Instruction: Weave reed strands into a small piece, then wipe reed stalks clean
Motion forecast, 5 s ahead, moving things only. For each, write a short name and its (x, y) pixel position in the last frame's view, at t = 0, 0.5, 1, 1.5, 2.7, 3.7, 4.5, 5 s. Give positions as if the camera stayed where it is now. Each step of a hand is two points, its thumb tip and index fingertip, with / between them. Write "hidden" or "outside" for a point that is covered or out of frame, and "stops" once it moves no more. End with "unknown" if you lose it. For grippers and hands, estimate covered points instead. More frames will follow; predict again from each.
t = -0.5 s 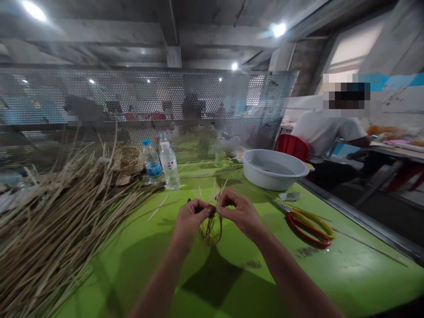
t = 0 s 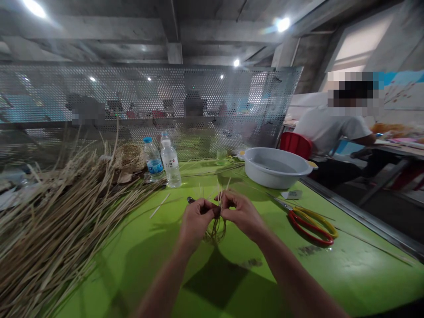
small woven reed piece: (216, 219) (213, 220) (209, 216) (207, 217) (209, 214) (211, 220) stops
left hand: (221, 210)/(217, 211) (217, 209)/(214, 210) (211, 203)/(207, 205) (211, 205)/(207, 206) (211, 202)/(207, 203) (213, 204)/(210, 204) (217, 208)/(212, 208) (219, 209)/(213, 209)
right hand: (225, 213)/(229, 213) (220, 212)/(224, 215) (214, 206)/(213, 207) (214, 208)/(213, 215) (214, 203)/(216, 204) (216, 210)/(219, 208) (217, 213)/(221, 208) (220, 214)/(221, 208)

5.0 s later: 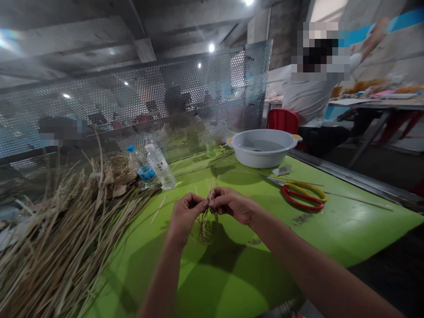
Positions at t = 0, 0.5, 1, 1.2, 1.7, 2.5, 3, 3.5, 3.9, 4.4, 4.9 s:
small woven reed piece: (206, 217) (206, 217) (207, 216) (207, 217) (208, 216) (209, 215) (210, 216) (211, 211) stops
left hand: (210, 203)/(205, 203) (210, 202)/(205, 205) (207, 200)/(202, 204) (208, 200)/(203, 202) (205, 198)/(201, 200) (207, 200)/(203, 201) (210, 201)/(206, 204) (203, 194)/(203, 194) (209, 200)/(206, 202) (208, 199)/(207, 199) (205, 197)/(205, 200)
right hand: (212, 208)/(213, 201) (209, 208)/(214, 201) (206, 202)/(212, 205) (209, 205)/(213, 206) (209, 198)/(212, 203) (210, 204)/(215, 206) (213, 206)/(216, 206) (209, 201)/(214, 201) stops

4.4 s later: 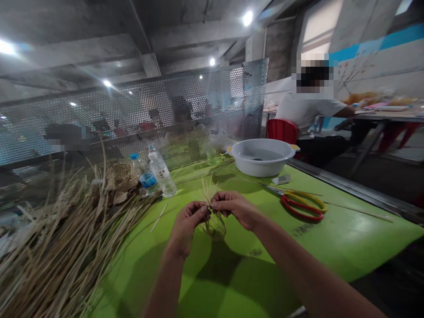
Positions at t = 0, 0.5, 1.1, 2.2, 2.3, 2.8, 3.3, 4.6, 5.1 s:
small woven reed piece: (212, 216) (210, 216) (209, 212) (213, 212) (213, 213) (214, 214) (214, 215) (211, 216) (206, 204)
left hand: (209, 207)/(208, 208) (206, 205)/(206, 208) (207, 205)/(205, 205) (208, 203)/(208, 203) (208, 202)/(207, 203) (210, 203)/(208, 206) (211, 204)/(209, 206) (210, 201)/(207, 204) (203, 199)/(205, 199)
right hand: (210, 205)/(214, 208) (210, 207)/(214, 208) (212, 199)/(214, 197) (211, 199)/(213, 198) (210, 198)/(211, 198) (210, 199)/(212, 200) (211, 198)/(212, 194) (210, 199)/(213, 201) (211, 197)/(212, 199)

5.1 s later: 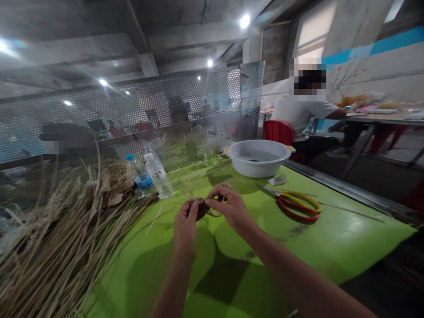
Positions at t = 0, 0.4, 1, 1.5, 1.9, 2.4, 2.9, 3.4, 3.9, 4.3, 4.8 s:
small woven reed piece: (203, 206) (202, 205) (201, 206) (198, 205) (196, 204) stops

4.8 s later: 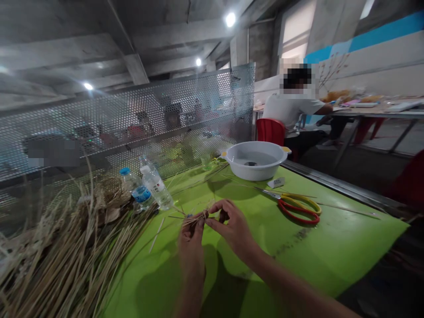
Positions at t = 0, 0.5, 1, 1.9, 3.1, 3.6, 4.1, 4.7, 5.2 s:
small woven reed piece: (201, 216) (201, 217) (203, 216) (204, 220) (211, 227) (224, 214) (220, 230) (209, 221) (209, 223)
small blue binder clip: (189, 216) hidden hidden (198, 214) hidden (201, 211) (211, 216) (205, 218) (205, 219)
left hand: (202, 219)/(200, 216) (205, 219)/(204, 217) (204, 219)/(203, 218) (207, 220)/(206, 219) (201, 219)/(201, 216) (186, 215)/(195, 215) (205, 227)/(210, 227) (206, 219)/(205, 222) (217, 226)/(216, 218)
right hand: (209, 220)/(211, 215) (209, 216)/(208, 215) (209, 216)/(208, 206) (209, 217)/(211, 218) (210, 216)/(213, 218) (229, 198)/(228, 194) (223, 200)/(221, 200) (214, 209)/(212, 211) (213, 209)/(213, 212)

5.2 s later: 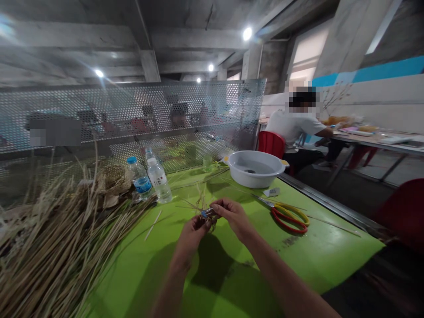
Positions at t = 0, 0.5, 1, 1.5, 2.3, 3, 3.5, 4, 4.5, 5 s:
small woven reed piece: (207, 218) (208, 219) (208, 220) (208, 220) (209, 221) (201, 217) (205, 215) (206, 217) (205, 216) (198, 220)
left hand: (215, 221)/(214, 215) (219, 224)/(216, 217) (216, 222)/(216, 218) (212, 220)/(217, 226) (216, 223)/(218, 230) (208, 218)/(210, 222) (208, 217)/(207, 217) (202, 214)/(205, 215) (205, 215)/(208, 216) (193, 209)/(194, 210)
right hand: (213, 206)/(212, 208) (212, 205)/(212, 209) (213, 205)/(214, 210) (214, 206)/(214, 212) (216, 206)/(217, 212) (215, 209)/(213, 206) (210, 212)/(210, 215) (209, 215)/(212, 216) (210, 217)/(212, 217) (210, 210)/(210, 213)

